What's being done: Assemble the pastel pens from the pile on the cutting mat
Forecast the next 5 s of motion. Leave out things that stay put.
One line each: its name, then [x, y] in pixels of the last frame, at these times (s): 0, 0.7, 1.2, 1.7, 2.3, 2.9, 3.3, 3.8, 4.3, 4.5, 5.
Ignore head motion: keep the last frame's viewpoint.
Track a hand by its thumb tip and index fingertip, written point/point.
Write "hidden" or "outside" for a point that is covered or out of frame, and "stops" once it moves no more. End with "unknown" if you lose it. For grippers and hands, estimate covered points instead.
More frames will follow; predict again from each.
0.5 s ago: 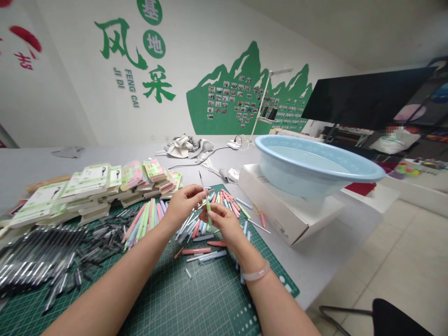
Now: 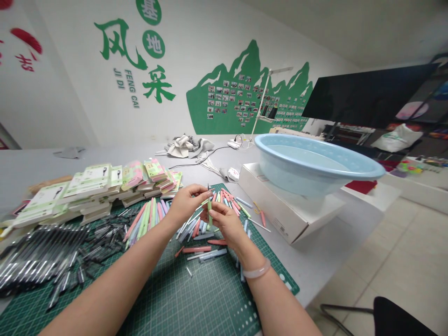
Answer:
pastel green pen barrel: [210, 214] [208, 217] [227, 207] [229, 208] [224, 212] [223, 211] [222, 212] [226, 209] [232, 207] stops
thin pen refill: [209, 193] [206, 195] [228, 187] [229, 189] hidden hidden hidden hidden hidden hidden hidden
left hand: [211, 194]/[211, 196] [209, 195]/[207, 200] [209, 195]/[209, 197] [208, 201]/[209, 203] [213, 182]/[214, 178] [217, 181]/[216, 178] [219, 186]/[219, 183] [199, 201]/[200, 201] [210, 215]/[213, 215] [207, 206]/[209, 207] [204, 198]/[204, 198]
right hand: [210, 212]/[205, 207] [208, 212]/[204, 211] [228, 196]/[223, 201] [230, 195]/[224, 199] [223, 199]/[217, 203] [221, 200]/[216, 205] [221, 200]/[217, 204] [226, 197]/[221, 202] [232, 195]/[226, 199] [233, 194]/[227, 198] [235, 193]/[230, 197]

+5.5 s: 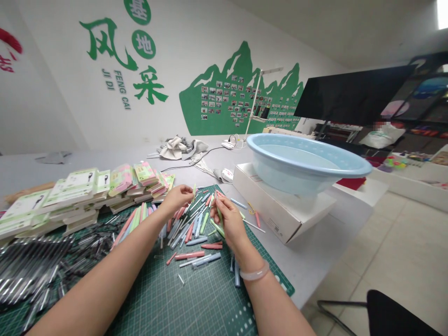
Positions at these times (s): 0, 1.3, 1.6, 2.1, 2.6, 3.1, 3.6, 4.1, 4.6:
pastel green pen barrel: [220, 215] [203, 213] [199, 215] [198, 217] [198, 222] [199, 225] [198, 228] [195, 225] [191, 212]
pastel green pen tip section: [194, 192] [196, 198] [192, 200] [193, 199] [192, 200] [194, 199] [191, 201] [189, 201] [179, 202]
left hand: [195, 196]/[194, 194] [199, 207]/[201, 207] [195, 210]/[199, 210] [197, 206]/[196, 194] [196, 206]/[194, 193] [197, 206]/[199, 194] [194, 203]/[198, 202] [192, 204]/[197, 203] [176, 196]/[179, 195]
right hand: [218, 200]/[213, 205] [197, 217]/[202, 212] [195, 219]/[199, 219] [194, 218]/[198, 220] [194, 217]/[196, 220] [195, 217]/[196, 219] [196, 216]/[190, 218] [195, 218]/[189, 226] [200, 216]/[189, 208]

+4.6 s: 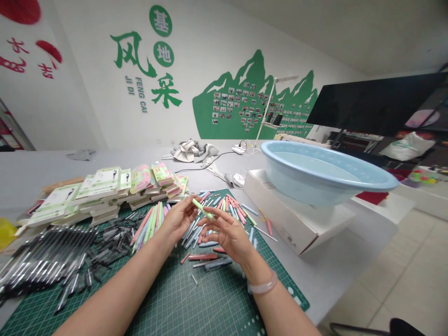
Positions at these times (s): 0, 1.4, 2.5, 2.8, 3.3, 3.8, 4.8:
pastel green pen barrel: hidden [217, 227] [217, 227] [217, 227] [217, 227] [211, 233] [246, 208]
left hand: [193, 198]/[195, 197] [171, 210]/[168, 205] [207, 220]/[207, 218] [212, 215]/[213, 214] [219, 222]/[215, 221] [216, 224]/[211, 221] [221, 235]/[221, 237]
right hand: [219, 218]/[207, 210] [231, 209]/[230, 207] [229, 231]/[226, 224] [228, 231]/[226, 224] [226, 233]/[227, 224] [225, 231]/[226, 224] [242, 206]/[247, 197]

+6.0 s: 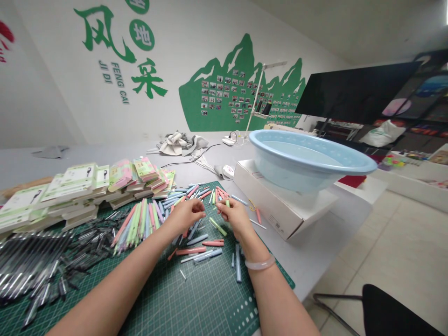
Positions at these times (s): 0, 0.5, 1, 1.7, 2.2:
pastel green pen barrel: [227, 203] [235, 202] [218, 205] [215, 210] [211, 216]
left hand: [208, 217]/[207, 215] [218, 232]/[218, 234] [203, 217]/[201, 213] [204, 217]/[201, 214] [200, 213]/[201, 200]
right hand: [217, 204]/[218, 206] [224, 199]/[224, 199] [210, 208]/[208, 205] [207, 212]/[204, 211] [211, 205]/[205, 203]

